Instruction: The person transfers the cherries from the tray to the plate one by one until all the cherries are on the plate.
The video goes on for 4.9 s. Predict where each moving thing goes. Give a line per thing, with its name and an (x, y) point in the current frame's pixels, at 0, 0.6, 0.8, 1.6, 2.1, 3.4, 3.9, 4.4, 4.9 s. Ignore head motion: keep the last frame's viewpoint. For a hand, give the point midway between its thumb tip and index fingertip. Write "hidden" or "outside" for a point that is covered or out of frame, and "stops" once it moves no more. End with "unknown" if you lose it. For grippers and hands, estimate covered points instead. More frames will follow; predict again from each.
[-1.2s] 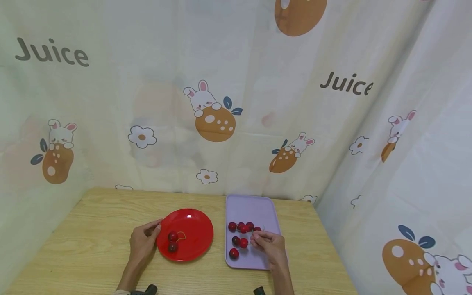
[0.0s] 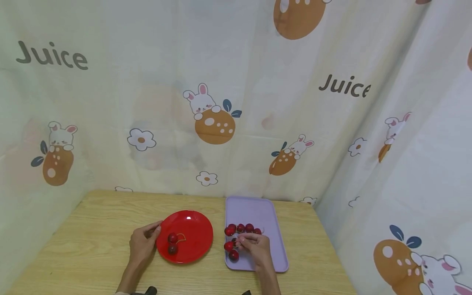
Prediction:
pair of bright red cherries: (229, 238) (223, 239) (220, 239) (215, 238) (212, 239) (202, 240) (199, 240) (195, 242) (192, 242)
right hand: (247, 234) (240, 233) (237, 234) (232, 233) (229, 234) (220, 233) (216, 234) (213, 235) (210, 233)

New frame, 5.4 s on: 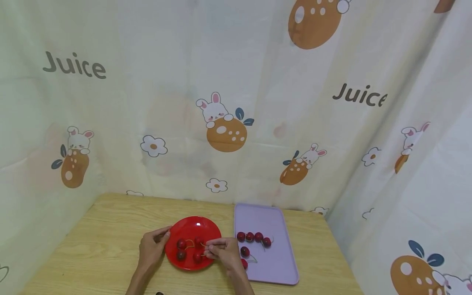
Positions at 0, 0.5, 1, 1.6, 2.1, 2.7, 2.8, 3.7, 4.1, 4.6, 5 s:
right hand: (215, 242) (214, 240) (213, 241) (211, 241) (211, 242) (220, 236) (224, 235) (258, 235) (264, 238) (267, 247) (266, 255)

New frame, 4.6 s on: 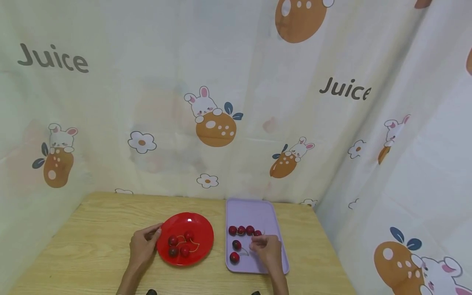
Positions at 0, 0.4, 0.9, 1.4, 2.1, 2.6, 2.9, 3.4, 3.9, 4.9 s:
right hand: (258, 239) (257, 247) (255, 248) (255, 248) (253, 243) (251, 241) (251, 239) stops

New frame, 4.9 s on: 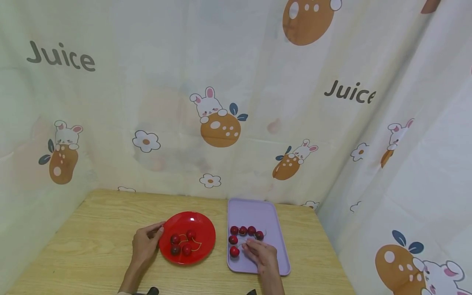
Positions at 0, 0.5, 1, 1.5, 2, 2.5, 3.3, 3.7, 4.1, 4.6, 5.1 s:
pair of dark red cherries: (235, 246) (234, 245) (231, 244) (229, 243) (228, 243) (223, 244) (218, 243) (217, 242) (217, 242) (214, 241) (212, 240)
right hand: (253, 236) (253, 235) (251, 235) (250, 235) (248, 235) (243, 234) (239, 234) (238, 234) (238, 234) (236, 234) (234, 232)

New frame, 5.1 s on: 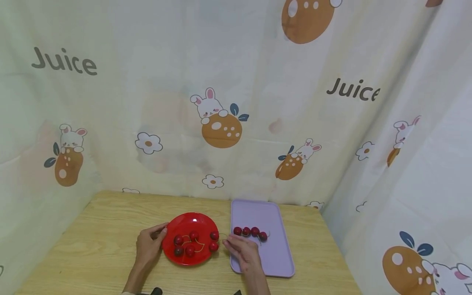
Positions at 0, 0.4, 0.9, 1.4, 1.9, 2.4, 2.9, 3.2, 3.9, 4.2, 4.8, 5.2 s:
pair of dark red cherries: (215, 241) (213, 241) (211, 242) (209, 243) (206, 245) (204, 245) stops
right hand: (236, 233) (235, 233) (233, 234) (231, 234) (227, 235) (225, 235) (225, 235) (224, 235) (225, 235) (229, 234) (243, 231) (255, 228)

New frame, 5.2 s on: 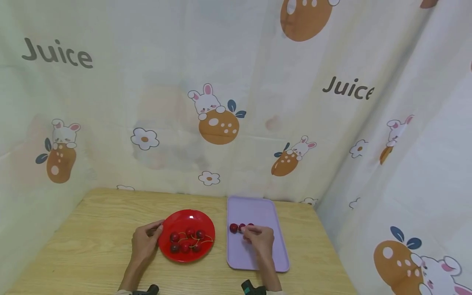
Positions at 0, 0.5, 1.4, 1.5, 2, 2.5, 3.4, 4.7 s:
right hand: (251, 225) (268, 221) (277, 218) (276, 219) (274, 221) (272, 221) (275, 222) (275, 226)

